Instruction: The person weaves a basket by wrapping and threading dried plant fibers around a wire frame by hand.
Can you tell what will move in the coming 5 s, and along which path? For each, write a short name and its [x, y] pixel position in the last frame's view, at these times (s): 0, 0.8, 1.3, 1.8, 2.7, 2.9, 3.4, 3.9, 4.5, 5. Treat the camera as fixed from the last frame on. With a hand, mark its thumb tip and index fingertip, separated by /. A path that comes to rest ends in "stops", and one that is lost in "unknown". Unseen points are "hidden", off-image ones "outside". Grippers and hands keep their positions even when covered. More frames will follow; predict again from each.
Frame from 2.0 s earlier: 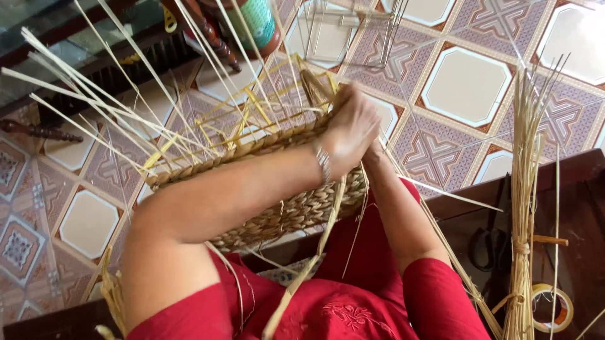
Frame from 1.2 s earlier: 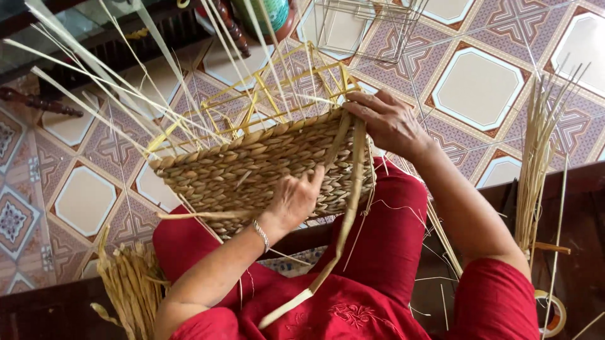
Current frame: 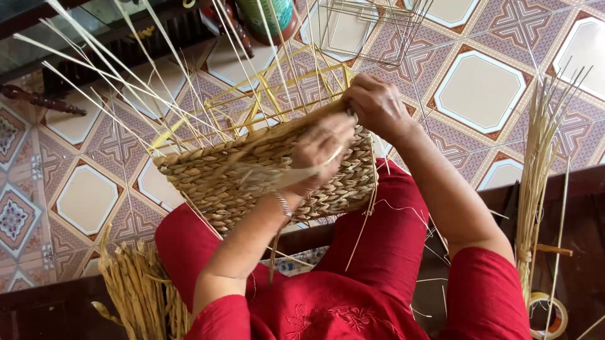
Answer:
long dried fiber strand: [279, 132] [252, 152] [246, 162] [203, 44] [301, 183] [289, 187] [210, 135] [259, 121] [316, 183] [302, 185]
dried fiber strand: [298, 175] [347, 129] [320, 97] [330, 113] [241, 134] [241, 137] [232, 165] [317, 196] [249, 161] [309, 117]
left hand: [353, 136]/[354, 126] [341, 143]/[327, 135] [303, 90]/[299, 87] [328, 87]/[325, 89] [318, 139]/[318, 119] [324, 135]/[323, 118] [324, 90]/[319, 78] [327, 129]/[329, 125] [298, 126]/[294, 119] [303, 133]/[315, 124]
right hand: [348, 95]/[347, 98] [355, 83]/[362, 75] [341, 100]/[340, 97] [347, 98]/[346, 93] [337, 90]/[344, 85] [330, 99]/[329, 95] [336, 99]/[333, 97] [329, 96]/[332, 99] [331, 99]/[335, 105] [328, 91]/[333, 84]

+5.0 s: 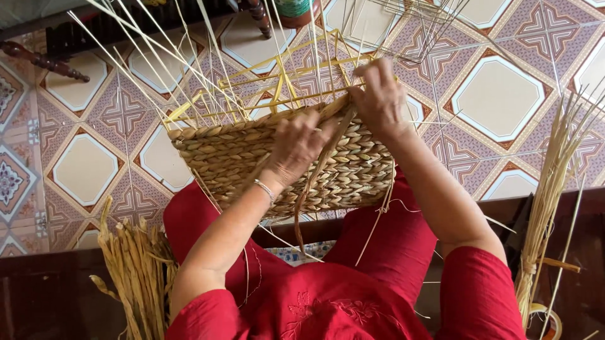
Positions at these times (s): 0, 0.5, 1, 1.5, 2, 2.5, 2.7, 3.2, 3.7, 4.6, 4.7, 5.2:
long dried fiber strand: [312, 179] [302, 82] [225, 105] [308, 186] [298, 197] [226, 75] [258, 57] [218, 82] [239, 147] [233, 82] [254, 63] [244, 109]
dried fiber strand: [326, 111] [244, 175] [324, 139] [240, 133] [238, 135] [231, 133] [233, 140] [320, 128] [316, 144] [221, 130] [222, 133] [304, 142]
left hand: [319, 127]/[332, 119] [316, 105]/[310, 97] [321, 115]/[327, 115] [298, 118]/[302, 113] [325, 148]/[329, 128] [319, 92]/[324, 67] [316, 95]/[317, 89] [317, 115]/[320, 114] [294, 126]/[295, 118] [310, 130]/[308, 121] [309, 113]/[311, 106] [283, 119]/[308, 120]
right hand: [349, 87]/[355, 80] [339, 98]/[340, 99] [338, 99]/[339, 96] [340, 96]/[341, 103] [333, 93]/[329, 93] [336, 98]/[333, 97] [340, 99]/[336, 93] [333, 98]/[333, 99] [330, 97]/[333, 102] [318, 108]/[322, 103] [320, 107]/[324, 104] [317, 100]/[321, 100]

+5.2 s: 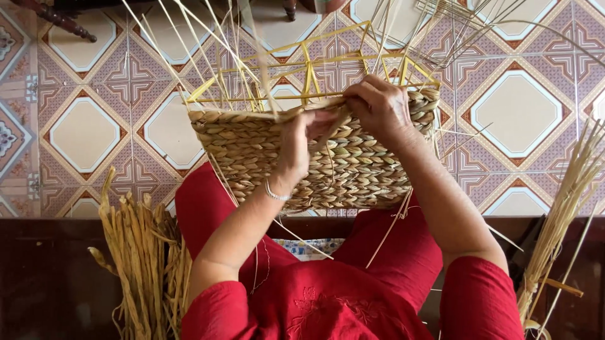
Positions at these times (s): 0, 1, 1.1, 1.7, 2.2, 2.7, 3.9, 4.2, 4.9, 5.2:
long dried fiber strand: [269, 94] [295, 99] [318, 118] [304, 170] [303, 168] [268, 84] [312, 116] [290, 140] [328, 141] [319, 135]
dried fiber strand: [326, 137] hidden hidden [241, 116] [247, 133] [243, 122] [278, 124] [286, 125] [328, 96] [326, 90]
left hand: [309, 110]/[334, 114] [314, 123]/[318, 121] [340, 154]/[349, 142] [298, 120]/[303, 116] [311, 150]/[314, 132] [332, 96]/[331, 65] [307, 152]/[297, 139] [271, 151]/[265, 146] [313, 131]/[325, 117] [305, 103]/[317, 100]
right hand: [346, 96]/[349, 96] [350, 91]/[351, 95] [349, 94]/[349, 100] [347, 93]/[348, 101] [343, 92]/[343, 89] [342, 103]/[340, 101] [330, 97]/[328, 96] [333, 111]/[327, 106] [335, 118]/[331, 101] [332, 121]/[324, 105]

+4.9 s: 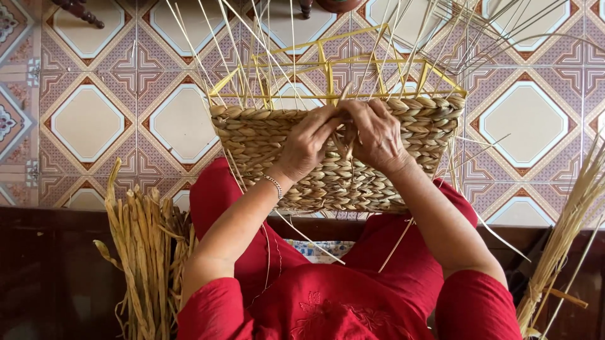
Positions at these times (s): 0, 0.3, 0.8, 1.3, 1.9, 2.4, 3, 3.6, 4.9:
long dried fiber strand: [340, 142] [331, 135] [284, 150] [282, 143] [285, 137] [295, 136] [295, 136] [323, 119] [294, 146]
dried fiber strand: [342, 96] [340, 91] [327, 137] [319, 105] hidden hidden hidden hidden hidden
left hand: [325, 131]/[339, 118] [318, 102]/[330, 101] [325, 109]/[326, 110] [302, 99]/[298, 98] [276, 80]/[265, 80] [309, 112]/[303, 109] [293, 81]/[291, 90] [294, 126]/[298, 121] [144, 169]/[146, 169]
right hand: [348, 119]/[345, 102] [344, 122]/[337, 105] [331, 126]/[334, 113] [352, 115]/[355, 107] [351, 109]/[348, 105] [438, 109]/[432, 105] [442, 108]/[450, 100] [443, 105]/[448, 99] [339, 101]/[340, 97]

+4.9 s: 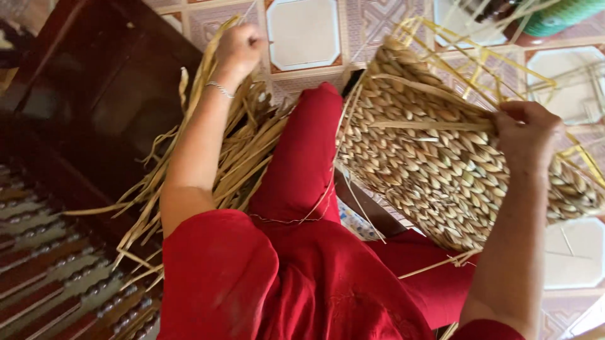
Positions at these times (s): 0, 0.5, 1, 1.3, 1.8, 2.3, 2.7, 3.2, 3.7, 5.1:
woven basket on yellow wire frame: [454, 146] [450, 135] [465, 139] [476, 146] [475, 148] [477, 145] [485, 148] stops
long dried fiber strand: [430, 126] [424, 120] [431, 123] [441, 121] [495, 124] hidden hidden hidden hidden hidden
dried fiber strand with dark tip: hidden hidden [245, 64] [333, 82] [384, 68] [381, 91] [370, 92] [382, 94] [395, 114] [427, 118]
left hand: [260, 42]/[262, 45] [222, 85]/[208, 77] [242, 69]/[245, 72] [391, 93]/[387, 92] [475, 102]/[482, 91] [439, 117]/[451, 112] [470, 81]/[482, 74] [491, 76]/[484, 76] [484, 150]/[486, 143] [455, 90]/[437, 88]
right hand: [498, 114]/[502, 110] [494, 108]/[497, 102] [500, 110]/[503, 103] [524, 111]/[519, 100] [506, 112]/[503, 111] [515, 105]/[510, 111] [503, 114]/[500, 114] [509, 117]/[511, 111] [504, 105]/[501, 108] [502, 98]/[513, 106]

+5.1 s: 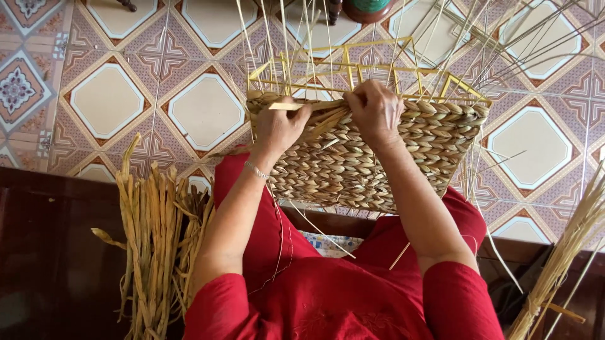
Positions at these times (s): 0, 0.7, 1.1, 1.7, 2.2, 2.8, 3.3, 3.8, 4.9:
dried fiber strand with dark tip: [307, 135] [239, 99] [291, 58] [249, 144] [238, 140] [256, 124] [250, 127] [269, 156] [244, 54]
left hand: [309, 106]/[297, 112] [317, 111]/[310, 108] [332, 93]/[327, 88] [315, 132]/[328, 135] [286, 117]/[286, 116] [291, 129]/[298, 115] [318, 102]/[317, 82] [318, 127]/[318, 119] [313, 98]/[316, 76]
right hand: [348, 91]/[359, 92] [339, 106]/[338, 103] [347, 101]/[349, 104] [339, 97]/[339, 96] [347, 96]/[343, 103] [331, 102]/[328, 99] [339, 102]/[338, 101] [327, 99]/[328, 101] [326, 96]/[324, 98]

